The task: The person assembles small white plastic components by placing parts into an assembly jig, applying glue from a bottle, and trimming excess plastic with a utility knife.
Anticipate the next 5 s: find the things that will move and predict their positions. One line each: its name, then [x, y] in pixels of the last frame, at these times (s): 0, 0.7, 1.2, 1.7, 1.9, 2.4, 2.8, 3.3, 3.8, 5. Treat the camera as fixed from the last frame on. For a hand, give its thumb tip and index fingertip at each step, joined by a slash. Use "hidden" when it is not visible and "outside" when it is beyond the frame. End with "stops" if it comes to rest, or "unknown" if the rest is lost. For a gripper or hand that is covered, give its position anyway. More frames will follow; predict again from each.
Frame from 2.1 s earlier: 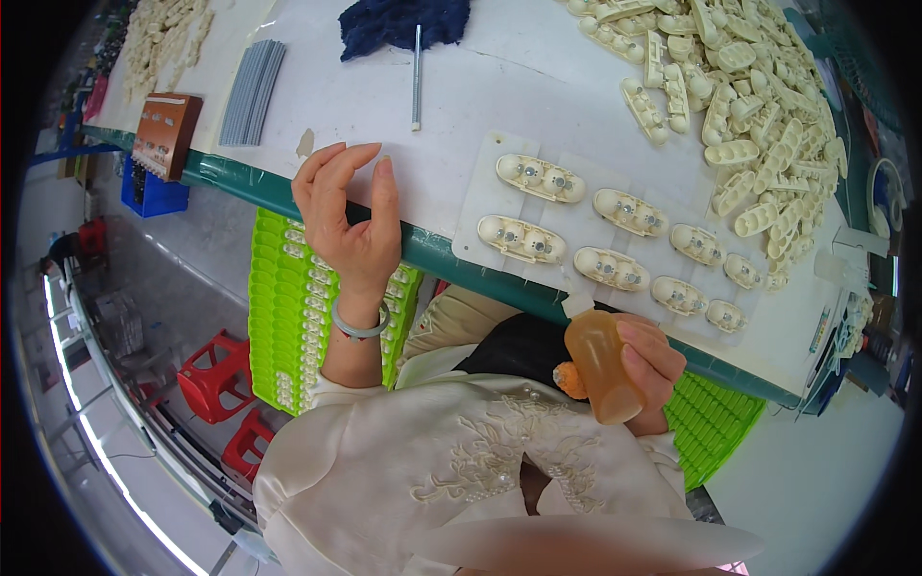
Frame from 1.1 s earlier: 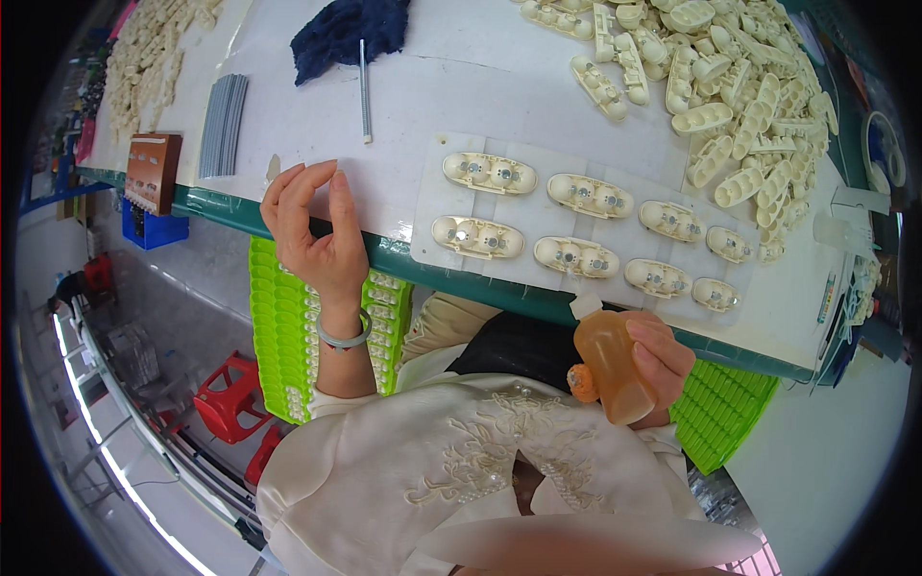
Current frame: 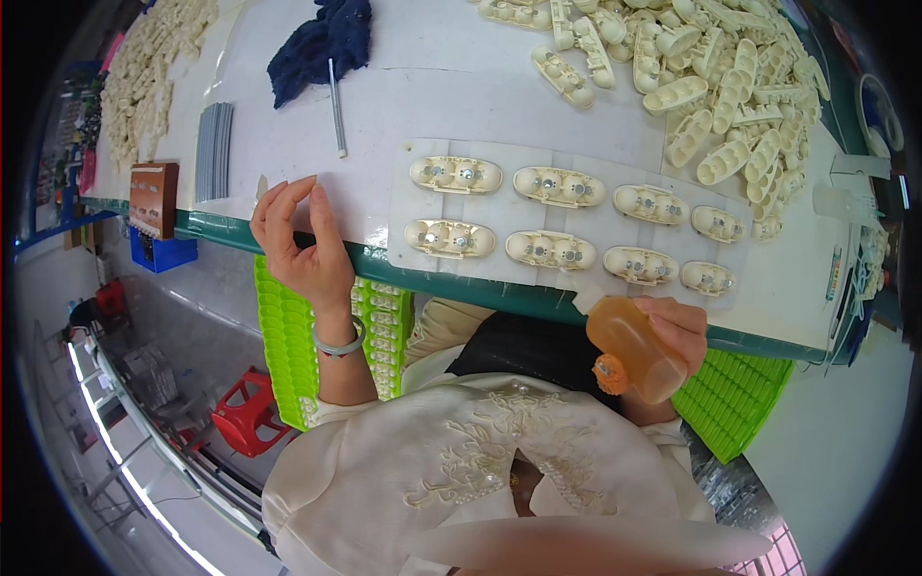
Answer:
amber glue squeeze bottle: [634, 346] [641, 351] [642, 349] [640, 345] [644, 343] [640, 339] [683, 361] [660, 351] [677, 356] [694, 361]
left hand: [318, 192]/[313, 184] [314, 192]/[308, 181] [529, 249]/[569, 228] [543, 244]/[571, 236] [552, 243]/[575, 237] [550, 244]/[575, 236] [553, 241]/[570, 234] [506, 215]/[551, 181] [274, 174]/[216, 166] [278, 172]/[241, 156]
right hand: [595, 358]/[649, 323] [619, 356]/[656, 330] [605, 364]/[664, 327] [598, 364]/[658, 320] [607, 347]/[660, 319] [600, 349]/[661, 315] [641, 360]/[704, 338] [634, 355]/[682, 336] [643, 351]/[699, 341] [676, 364]/[710, 344]

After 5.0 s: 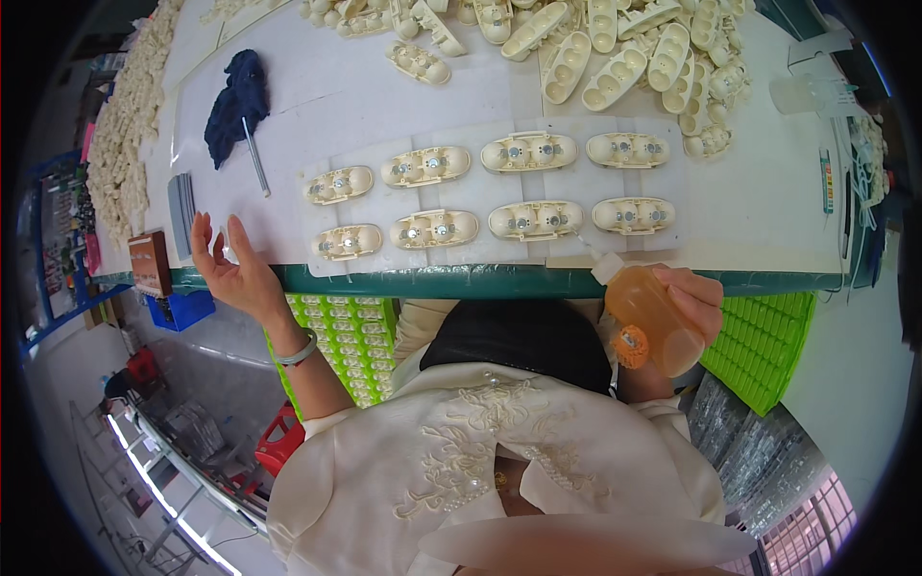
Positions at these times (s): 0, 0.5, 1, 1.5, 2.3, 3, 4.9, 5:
amber glue squeeze bottle: [651, 315] [658, 307] [721, 294] [721, 298] [708, 309] [715, 310] [832, 133] [833, 134]
left hand: [231, 221]/[200, 215] [235, 216]/[222, 209] [233, 225]/[225, 217] [233, 228]/[226, 219] [233, 222]/[223, 213] [231, 221]/[220, 211] [297, 207]/[277, 164] [303, 205]/[287, 159]
right hand: [629, 322]/[666, 292] [629, 302]/[678, 279] [737, 323]/[738, 273] [735, 333]/[739, 283] [699, 308]/[724, 289] [702, 305]/[732, 285] [828, 139]/[853, 141] [828, 140]/[853, 141]

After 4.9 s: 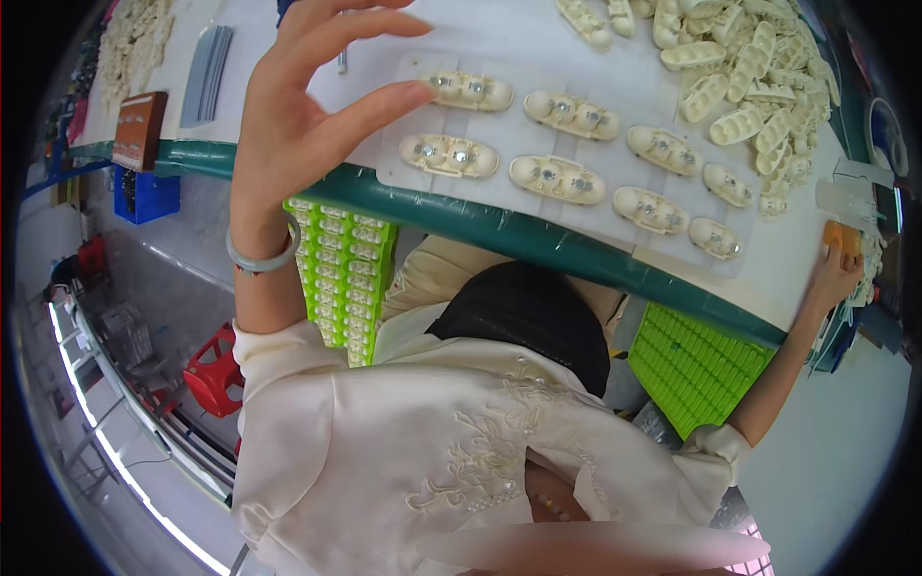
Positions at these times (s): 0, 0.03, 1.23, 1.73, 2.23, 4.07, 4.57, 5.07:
cream plastic pod shell with metal inserts: [664, 150] [664, 150] [664, 150] [664, 150] [664, 150] [659, 163] [690, 195] [675, 197]
left hand: [407, 89]/[415, 28] [416, 90]/[432, 29] [531, 129]/[566, 94] [526, 134]/[551, 101] [526, 136]/[553, 99] [617, 158]/[656, 136] [653, 187]/[690, 159] [640, 186]/[674, 155]
right hand: [837, 243]/[856, 253] [836, 243]/[856, 253] [815, 287]/[819, 282] [811, 289]/[822, 282] [808, 289]/[821, 281] unknown

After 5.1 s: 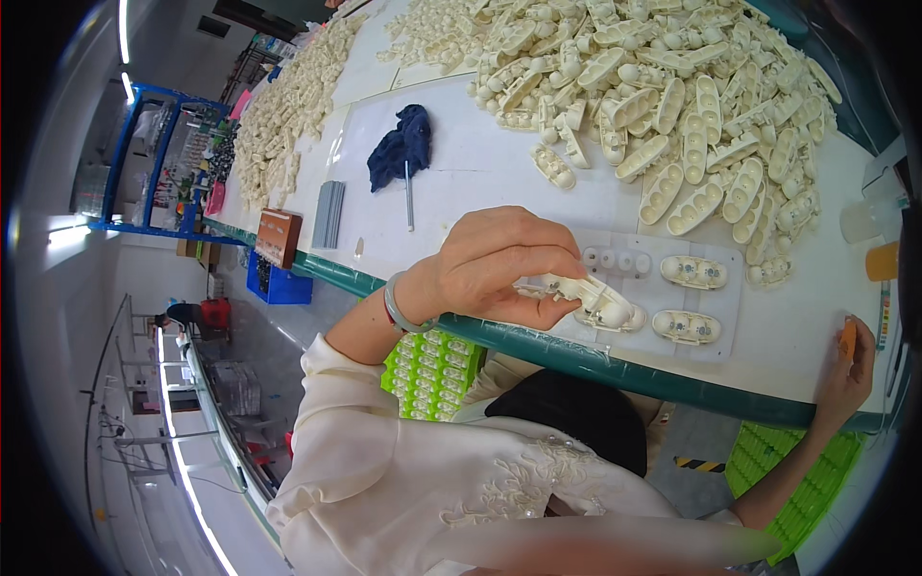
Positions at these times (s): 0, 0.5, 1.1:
cream plastic pod shell with metal inserts: [588, 297] [603, 254] [611, 256]
left hand: [572, 293]/[575, 265] [591, 272]/[596, 234] [575, 258]/[579, 207]
right hand: [846, 345]/[853, 321] [852, 339]/[859, 316] [722, 342]/[746, 301]

